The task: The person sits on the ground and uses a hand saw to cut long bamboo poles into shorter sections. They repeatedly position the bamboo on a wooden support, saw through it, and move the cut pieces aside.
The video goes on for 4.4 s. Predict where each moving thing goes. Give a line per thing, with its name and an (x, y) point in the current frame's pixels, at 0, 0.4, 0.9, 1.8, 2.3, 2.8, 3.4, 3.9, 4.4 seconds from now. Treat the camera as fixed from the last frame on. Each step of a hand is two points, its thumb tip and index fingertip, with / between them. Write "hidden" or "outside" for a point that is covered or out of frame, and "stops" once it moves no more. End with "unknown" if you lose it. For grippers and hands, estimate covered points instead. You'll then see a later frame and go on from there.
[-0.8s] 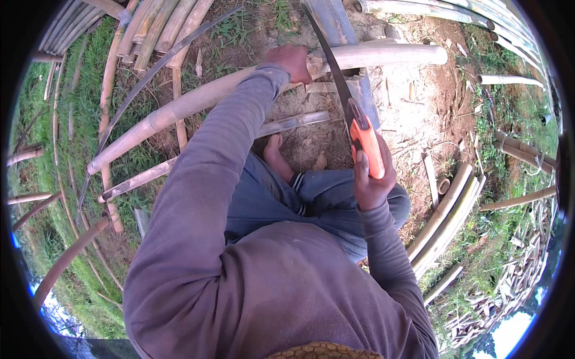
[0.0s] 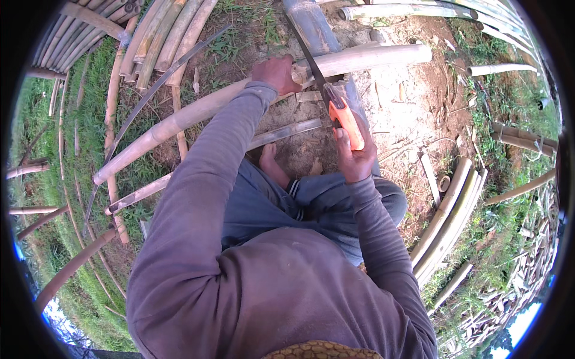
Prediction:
hand saw with orange handle: (327, 90) (385, 85) (408, 140) (374, 63) (389, 102) (401, 139) (387, 109) (382, 103) (404, 141)
long pale bamboo pole: (235, 93) (269, 87) (261, 84) (255, 86) (275, 91) (260, 85) (253, 86) (256, 83) (256, 89)
left hand: (297, 90)/(287, 66) (327, 84)/(318, 59) (303, 84)/(298, 64) (308, 89)/(301, 66) (303, 90)/(304, 71) (309, 83)/(304, 62) (307, 87)/(301, 68) (309, 84)/(306, 60) (306, 83)/(300, 66)
right hand: (339, 132)/(350, 113) (401, 119)/(409, 108) (429, 177)/(435, 159) (397, 95)/(403, 85) (408, 139)/(412, 125) (420, 175)/(428, 157) (401, 146)/(410, 131) (402, 146)/(410, 132) (421, 180)/(428, 164)

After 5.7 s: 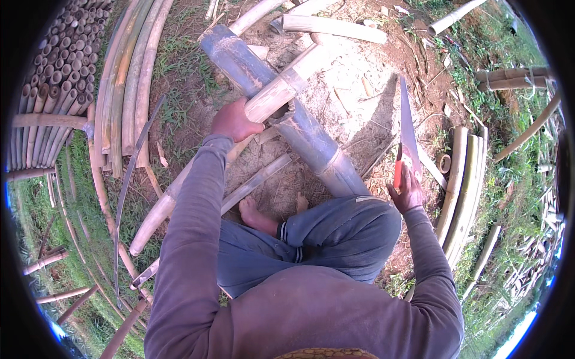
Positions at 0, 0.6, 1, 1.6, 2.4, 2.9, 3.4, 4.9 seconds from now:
hand saw with orange handle: (406, 139) (400, 135) (395, 132) (395, 132) (395, 132) (395, 132) (395, 132) hidden
long pale bamboo pole: (229, 144) (250, 126) (250, 110) (249, 111) (254, 180) (384, 225) (465, 198) hidden
short pale bamboo section: (334, 28) (330, 25) (380, 56) hidden hidden hidden hidden hidden
left hand: (259, 127)/(248, 106) (260, 137)/(244, 120) (250, 128)/(235, 97) (204, 177)/(191, 155) (310, 224)/(317, 218) (385, 287)/(394, 285) (212, 207)/(206, 186) (251, 308)/(258, 314)
right hand: (390, 182)/(403, 162) (343, 34)/(346, 22) (349, 64)/(361, 63) unknown

